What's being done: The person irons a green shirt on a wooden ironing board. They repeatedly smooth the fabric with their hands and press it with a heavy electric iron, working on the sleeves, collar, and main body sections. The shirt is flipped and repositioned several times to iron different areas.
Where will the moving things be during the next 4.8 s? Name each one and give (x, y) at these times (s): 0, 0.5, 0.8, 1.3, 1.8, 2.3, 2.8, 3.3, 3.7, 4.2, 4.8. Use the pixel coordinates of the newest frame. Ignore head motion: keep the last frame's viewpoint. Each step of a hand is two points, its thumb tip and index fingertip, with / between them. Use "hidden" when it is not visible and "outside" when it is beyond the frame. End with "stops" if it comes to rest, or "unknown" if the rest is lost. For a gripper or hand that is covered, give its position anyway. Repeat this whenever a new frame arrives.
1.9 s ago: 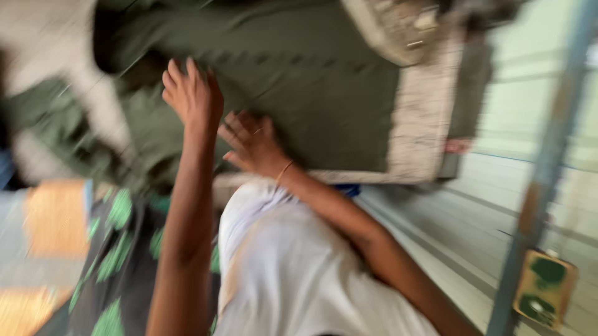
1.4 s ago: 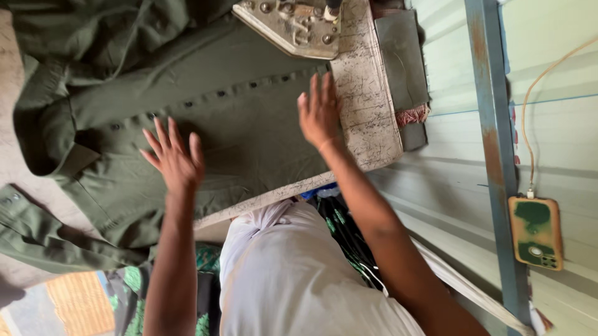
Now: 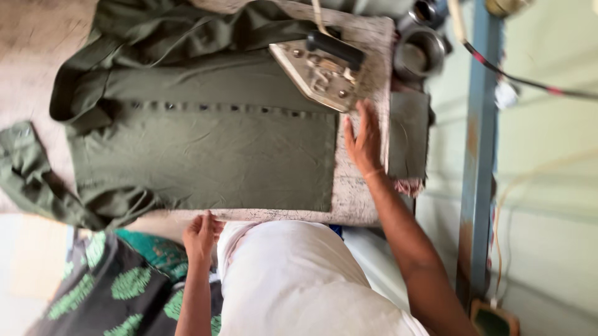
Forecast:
olive green button-up shirt: (201, 121) (210, 119) (196, 115) (186, 119) (167, 120) (154, 135) (120, 109) (143, 103) (160, 97) (194, 98) (194, 98)
heavy metal electric iron with black handle: (322, 70) (328, 64) (317, 49) (304, 111) (255, 206) (201, 205) (133, 171) (98, 150) (69, 138) (75, 136) (75, 136)
left hand: (207, 210)/(216, 217) (229, 203)/(228, 206) (236, 202)/(236, 210) (222, 204)/(230, 206) (135, 201)/(145, 199) (115, 206)/(117, 205) (53, 149)/(55, 143) (57, 148)/(52, 157) (58, 152)/(64, 161) (44, 165)/(43, 166) (177, 195)/(164, 186)
right hand: (346, 119)/(359, 101) (329, 34)/(341, 35) (329, 10)/(325, 25) (316, 77)/(319, 95) (245, 219)/(259, 206) (172, 211)/(195, 203) (96, 175)/(126, 168) (53, 151)/(81, 142) (18, 137)/(44, 126) (99, 134)/(90, 114) (239, 143)/(241, 126)

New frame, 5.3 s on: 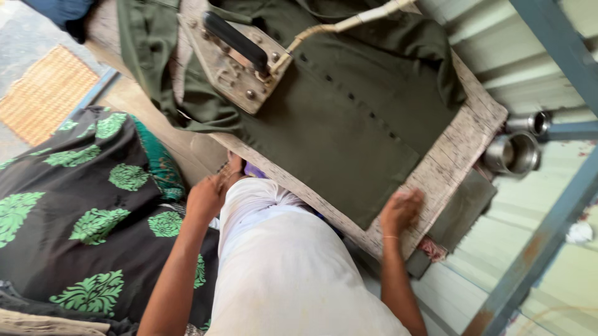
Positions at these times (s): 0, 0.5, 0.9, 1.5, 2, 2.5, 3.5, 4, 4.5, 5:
heavy metal electric iron with black handle: (234, 58) (220, 59) (248, 70) (363, 131) (370, 148) (375, 166) (409, 170) (429, 157) (404, 195) (398, 234)
left hand: (229, 182)/(223, 175) (204, 61)/(187, 27) (243, 54)/(241, 42) (315, 73)/(306, 43) (317, 74)/(308, 44) (305, 77)/(296, 48) (329, 119)/(338, 93) (337, 218)/(337, 211) (325, 135)/(314, 106) (327, 141)/(314, 113)
right hand: (397, 188)/(415, 183) (237, 52)/(240, 40) (242, 52)/(255, 58) (378, 118)/(380, 127) (393, 131)/(393, 140) (401, 149)/(402, 157) (448, 160)/(432, 173) (469, 137)/(453, 147) (438, 190)/(425, 201) (445, 251)/(424, 250)

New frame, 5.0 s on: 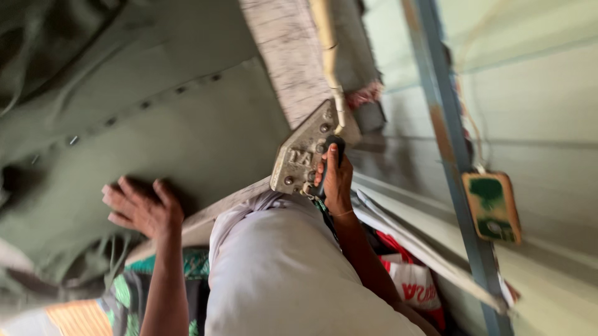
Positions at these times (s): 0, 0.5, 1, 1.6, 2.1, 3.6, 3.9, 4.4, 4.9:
olive green button-up shirt: (126, 121) (126, 121) (126, 121) (106, 116) (113, 134) (138, 179) (122, 174) (102, 179) (107, 171)
heavy metal electric iron with black handle: (308, 154) (335, 123) (338, 77) (308, 93) stops
left hand: (158, 179)/(119, 176) (156, 184)/(117, 182) (164, 192)/(162, 192) (0, 238)/(16, 245) outside (32, 256)/(22, 265) (25, 264)/(14, 272) (15, 266)/outside (21, 262)/(11, 259)
right hand: (334, 143)/(325, 157) (359, 103)/(352, 120) (349, 37)/(347, 60) (246, 153)/(264, 147) (244, 114)/(256, 112) (191, 167)/(193, 156) (7, 227)/(5, 217) (6, 243)/(6, 238) (197, 116)/(206, 101)

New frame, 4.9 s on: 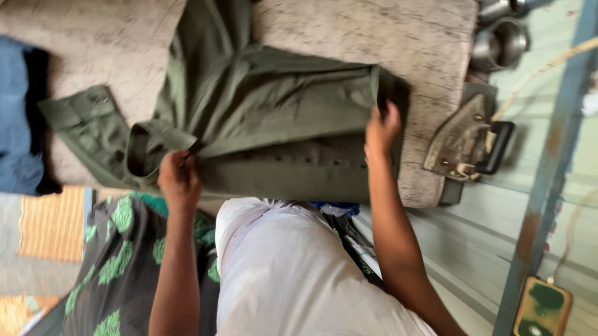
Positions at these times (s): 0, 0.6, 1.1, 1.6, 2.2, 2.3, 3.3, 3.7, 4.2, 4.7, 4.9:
olive green button-up shirt: (271, 121) (288, 129) (280, 120) (277, 122) (294, 140) (294, 140) (264, 126) (267, 124) (269, 140) stops
left hand: (188, 163)/(183, 158) (189, 169)/(186, 165) (249, 50)/(259, 43) (246, 49)/(246, 43) (314, 104)/(305, 76) (313, 107)/(302, 80) (159, 137)/(120, 122) (166, 124)/(140, 112) (266, 153)/(253, 127) (305, 177)/(286, 149) (330, 179)/(315, 151)
right hand: (373, 113)/(384, 105) (399, 167)/(405, 163) (394, 95)/(397, 88) (394, 75)/(398, 74) (366, 106)/(379, 82) (394, 102)/(408, 85) (290, 125)/(300, 103) (183, 147)/(170, 119) (270, 175)/(279, 151) (347, 177)/(360, 160) (357, 169)/(374, 147)

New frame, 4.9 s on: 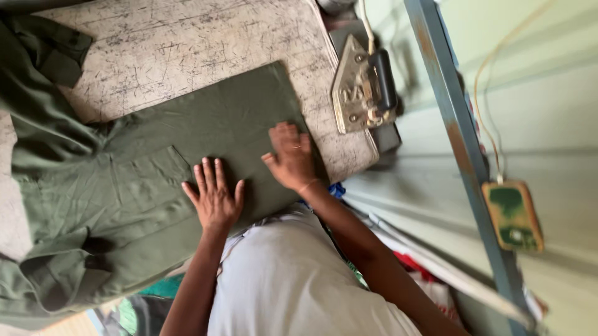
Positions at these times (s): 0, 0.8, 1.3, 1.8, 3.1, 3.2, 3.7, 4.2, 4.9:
olive green button-up shirt: (168, 182) (168, 182) (168, 182) (168, 182) (168, 182) (168, 182) (156, 177) (155, 172) (175, 164)
heavy metal electric iron with black handle: (363, 89) (371, 74) (376, 85) (325, 150) (249, 119) (237, 136) (145, 164) (100, 190) (40, 201)
left hand: (241, 176)/(215, 156) (250, 163)/(223, 140) (261, 160)/(227, 133) (248, 156)/(224, 133) (135, 146)/(118, 132) (101, 171)/(82, 165) (71, 240)/(17, 245) (60, 243)/(43, 238) (52, 216)/(52, 205)
right hand: (265, 155)/(272, 127) (402, 71)/(404, 64) (408, 53)/(395, 68) (344, 135)/(339, 150) (239, 123)/(246, 110) (229, 145)/(236, 130) (124, 174)/(140, 154) (75, 200)/(88, 177) outside/(11, 186)

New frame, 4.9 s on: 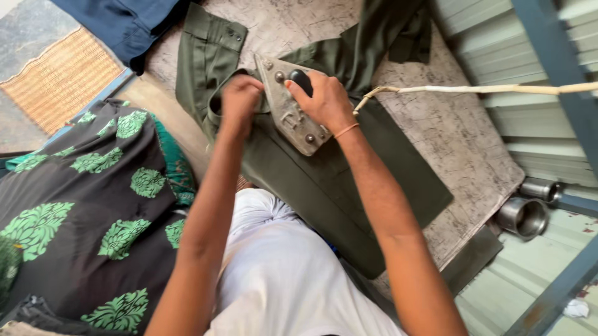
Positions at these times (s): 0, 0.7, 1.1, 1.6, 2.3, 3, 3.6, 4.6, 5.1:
olive green button-up shirt: (332, 159) (368, 175) (368, 175) (368, 175) (368, 175) (368, 175) (368, 175) (368, 175) (334, 145)
heavy metal electric iron with black handle: (297, 101) (341, 120) (344, 119) (382, 139) (414, 155) (477, 214) (494, 219) (436, 291) (379, 248)
left hand: (253, 92)/(264, 88) (320, 136)/(323, 118) (345, 110)/(341, 102) (383, 134)/(382, 130) (410, 157)/(412, 149) (494, 219)/(498, 214) (400, 290)/(416, 266) (371, 214)/(348, 183) (257, 126)/(251, 112)
right hand: (288, 82)/(305, 79) (441, 210)/(458, 207) (423, 215)/(446, 208) (444, 230)/(458, 225) (468, 203)/(486, 195) (495, 260)/(511, 256) (527, 203)/(525, 213) (442, 287)/(437, 284) (377, 245)/(387, 246)

